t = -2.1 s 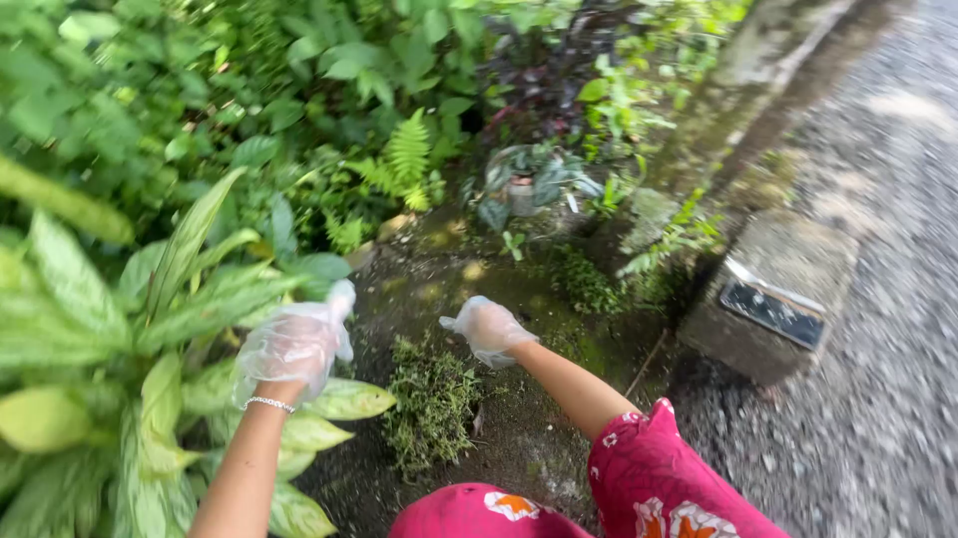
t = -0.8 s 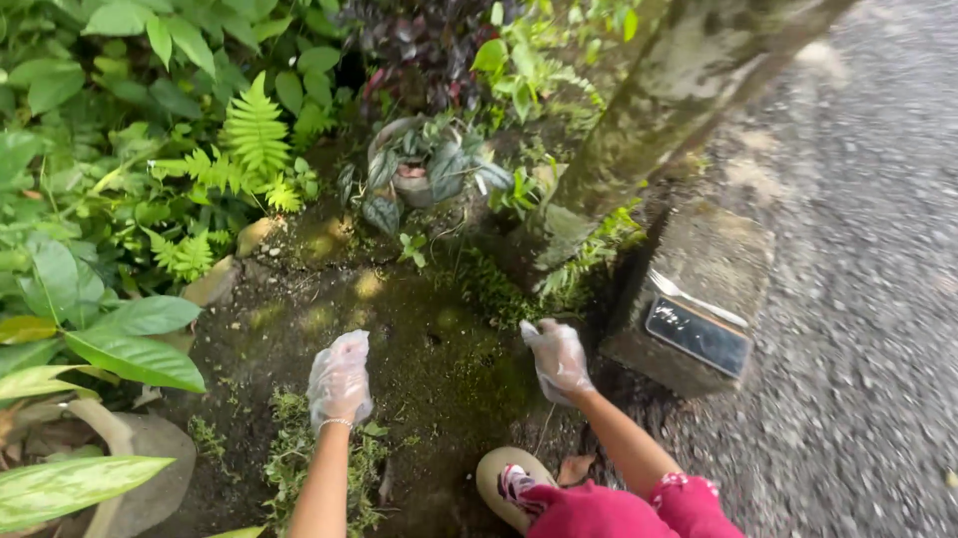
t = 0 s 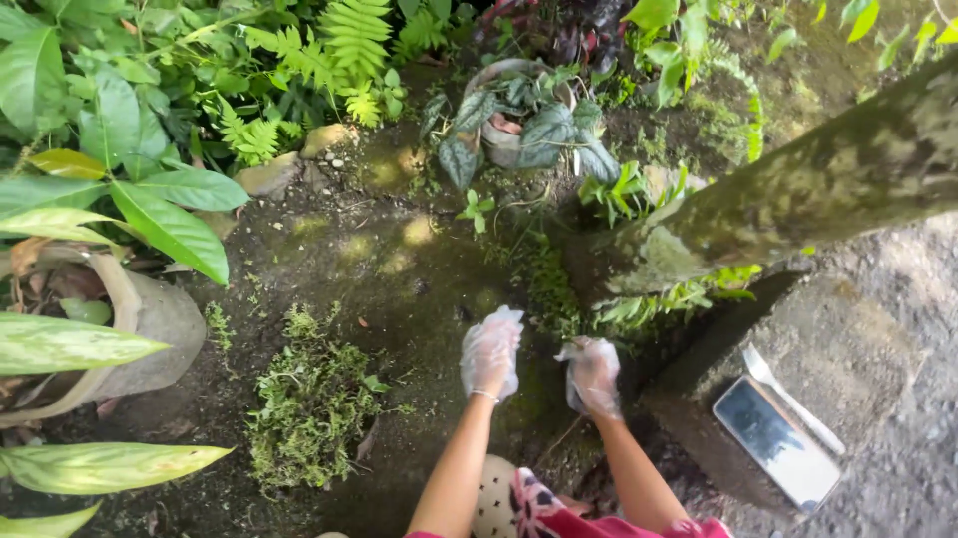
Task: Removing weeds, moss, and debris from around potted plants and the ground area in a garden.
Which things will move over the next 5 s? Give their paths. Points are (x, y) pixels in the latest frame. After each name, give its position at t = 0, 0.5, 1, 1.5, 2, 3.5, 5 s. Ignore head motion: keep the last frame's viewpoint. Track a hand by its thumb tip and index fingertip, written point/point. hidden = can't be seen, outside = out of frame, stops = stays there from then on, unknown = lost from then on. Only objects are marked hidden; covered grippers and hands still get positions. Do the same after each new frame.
small-leaved green weed clump: (554, 296) (554, 296) (554, 296) (554, 296) (554, 296) (554, 296) (593, 289)
left hand: (511, 324)/(513, 311) (514, 322)/(508, 310) (510, 313)/(511, 305) (509, 311)/(512, 307) (511, 313)/(512, 305) (498, 303)/(500, 296) (574, 296)/(568, 290)
right hand: (591, 349)/(591, 348) (574, 324)/(570, 311) (575, 322)/(568, 313) (573, 311)/(565, 306) (574, 283)/(568, 262) (565, 301)/(555, 290) (593, 295)/(595, 285)

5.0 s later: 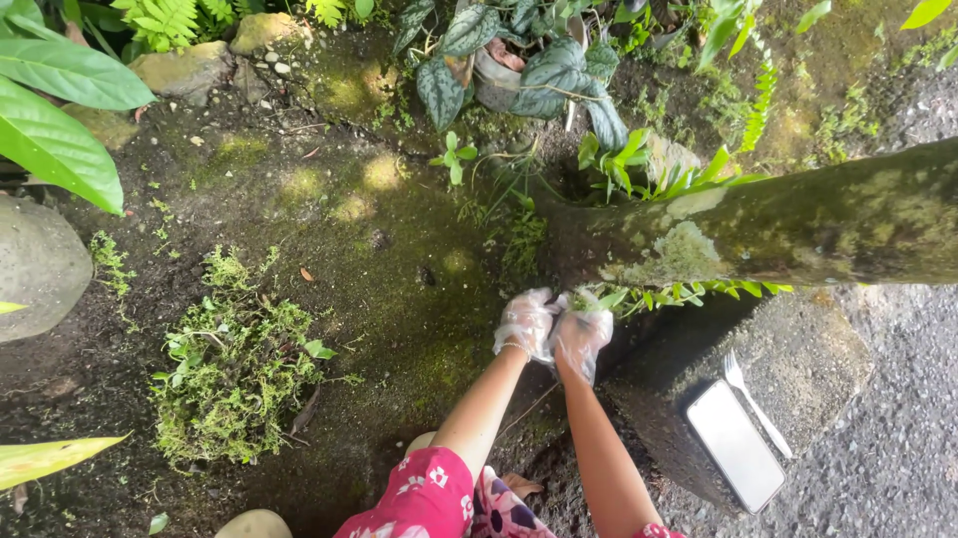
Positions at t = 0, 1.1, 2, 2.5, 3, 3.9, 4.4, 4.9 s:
small-leaved green weed clump: (581, 302) hidden (391, 328) hidden hidden hidden hidden hidden
left hand: (555, 302)/(548, 293) (519, 338)/(488, 288) (412, 328)/(377, 312) (408, 328)/(383, 315) (421, 325)/(414, 313) (430, 338)/(424, 332) (440, 326)/(430, 315) (451, 329)/(439, 309)
right hand: (577, 307)/(581, 296) (546, 298)/(540, 263) (383, 336)/(400, 328) (378, 312)/(395, 305) (501, 343)/(473, 338) (486, 297)/(493, 287) (521, 313)/(511, 306) (508, 304)/(503, 297)

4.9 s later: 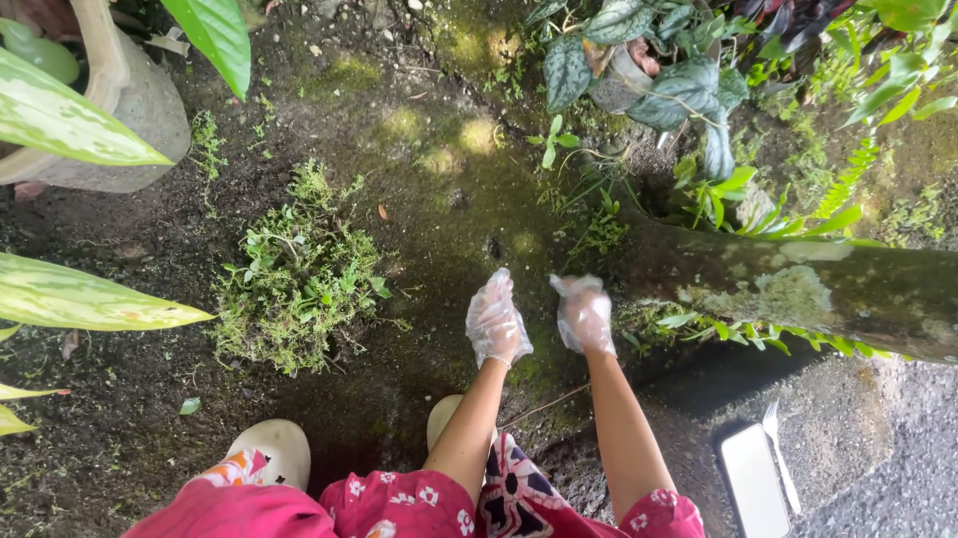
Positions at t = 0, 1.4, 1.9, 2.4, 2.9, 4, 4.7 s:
bunch of long-stemmed grassy and leafy weeds: (593, 164) (593, 164) (593, 164) (593, 164) (595, 191) (526, 178) (544, 211)
left hand: (509, 302)/(504, 279) (537, 320)/(524, 270) (541, 326)/(515, 259) (540, 322)/(515, 256) (543, 327)/(519, 259) stops
right hand: (567, 295)/(563, 287) (599, 220)/(605, 225) (623, 194)/(635, 185) (639, 165)/(631, 188) (611, 197)/(596, 201) (538, 184)/(538, 188) (561, 205)/(561, 208)

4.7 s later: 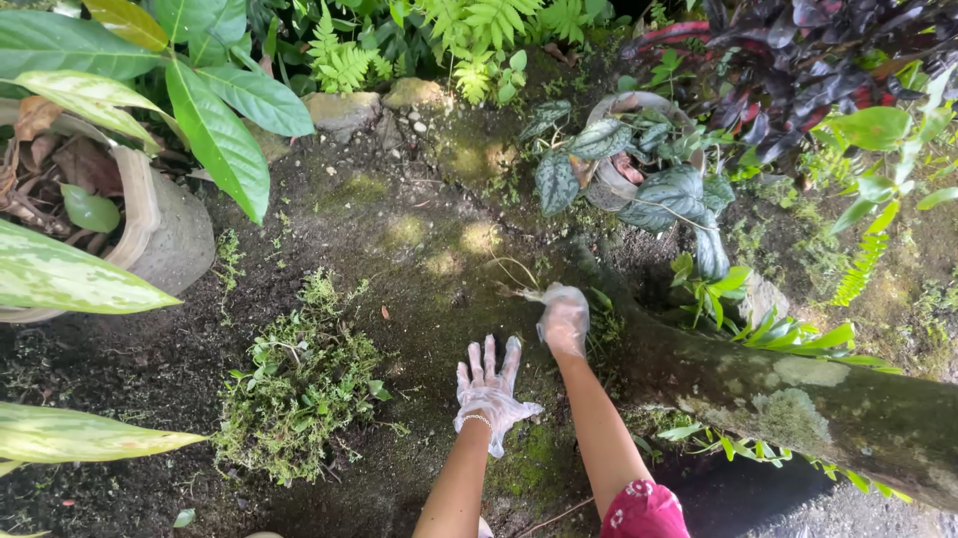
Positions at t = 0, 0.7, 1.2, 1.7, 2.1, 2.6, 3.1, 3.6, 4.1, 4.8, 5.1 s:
bunch of long-stemmed grassy and leafy weeds: (536, 293) (566, 309) (576, 302) (575, 323) (571, 342) (571, 324) (562, 327) (557, 337) (549, 392) (555, 389) (567, 382)
left hand: (540, 411)/(513, 341) (535, 402)/(511, 345) (539, 389)/(509, 345) (534, 386)/(506, 344) (531, 381)/(504, 342) (531, 401)/(502, 349) (533, 404)/(503, 349) (532, 403)/(501, 348) stops
right hand: (552, 288)/(552, 290) (581, 315)/(581, 313) (596, 310)/(591, 316) (593, 328)/(597, 312) (585, 354)/(586, 361) (591, 330)/(592, 331) (583, 339)/(581, 338) (572, 337)/(567, 331) (575, 389)/(564, 391) (574, 386)/(571, 388) (588, 380)/(590, 376)

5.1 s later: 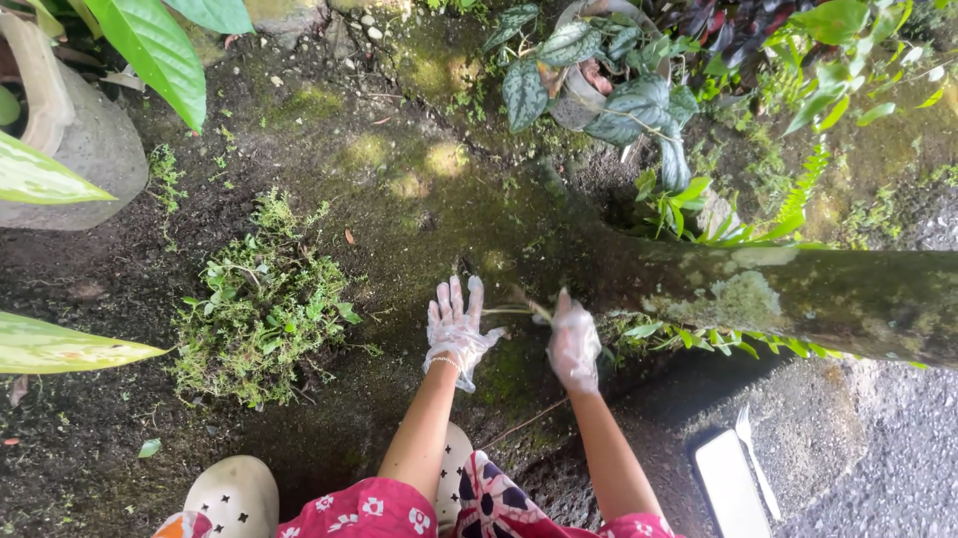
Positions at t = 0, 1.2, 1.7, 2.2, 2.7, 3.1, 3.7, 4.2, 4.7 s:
bunch of long-stemmed grassy and leafy weeds: (540, 314) (548, 341) (547, 291) (473, 307) (317, 329) stops
left hand: (501, 332)/(474, 278) (502, 332)/(474, 281) (501, 332)/(470, 281) (480, 335)/(463, 292) (445, 315)/(453, 302) (511, 343)/(481, 289) stops
right hand: (562, 310)/(563, 306) (565, 344)/(557, 342) (567, 305)/(570, 281) (475, 325)/(474, 316) (406, 322)/(410, 299) (550, 263)/(550, 253) (545, 284)/(539, 288) (531, 275)/(529, 289) (458, 262)/(458, 268)

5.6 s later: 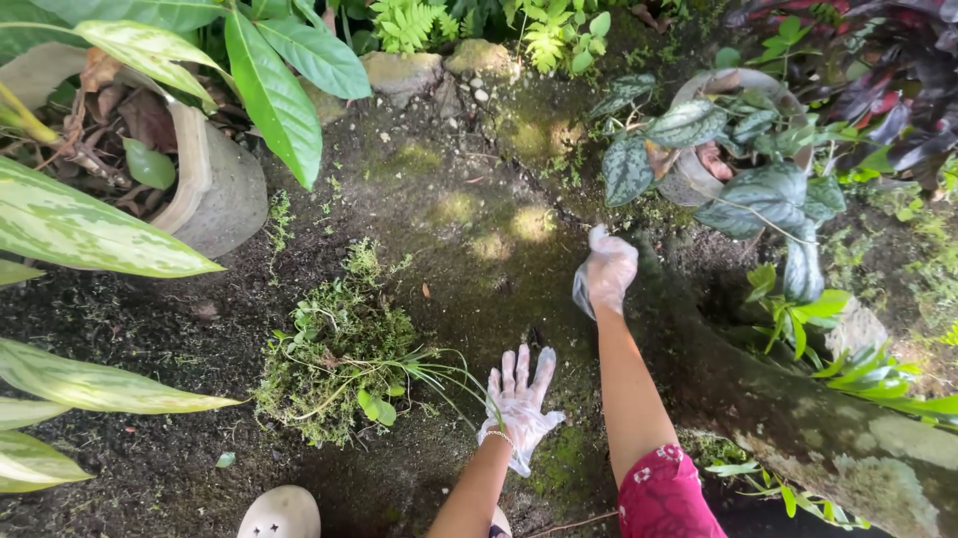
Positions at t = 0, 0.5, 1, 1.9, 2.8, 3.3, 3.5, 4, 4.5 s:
left hand: (565, 419)/(547, 353) (564, 418)/(549, 354) (555, 359)/(515, 292) (533, 315)/(490, 252) (531, 315)/(488, 252) (530, 312)/(487, 251) (529, 311)/(485, 250) (533, 312)/(487, 254) (531, 329)/(482, 276)
right hand: (594, 239)/(593, 240) (571, 203)/(571, 206) (556, 165)/(572, 163) (551, 148)/(548, 158) (602, 165)/(604, 144) (581, 150)/(585, 137) (579, 147)/(585, 137) (522, 171)/(518, 184) (410, 295)/(390, 281)

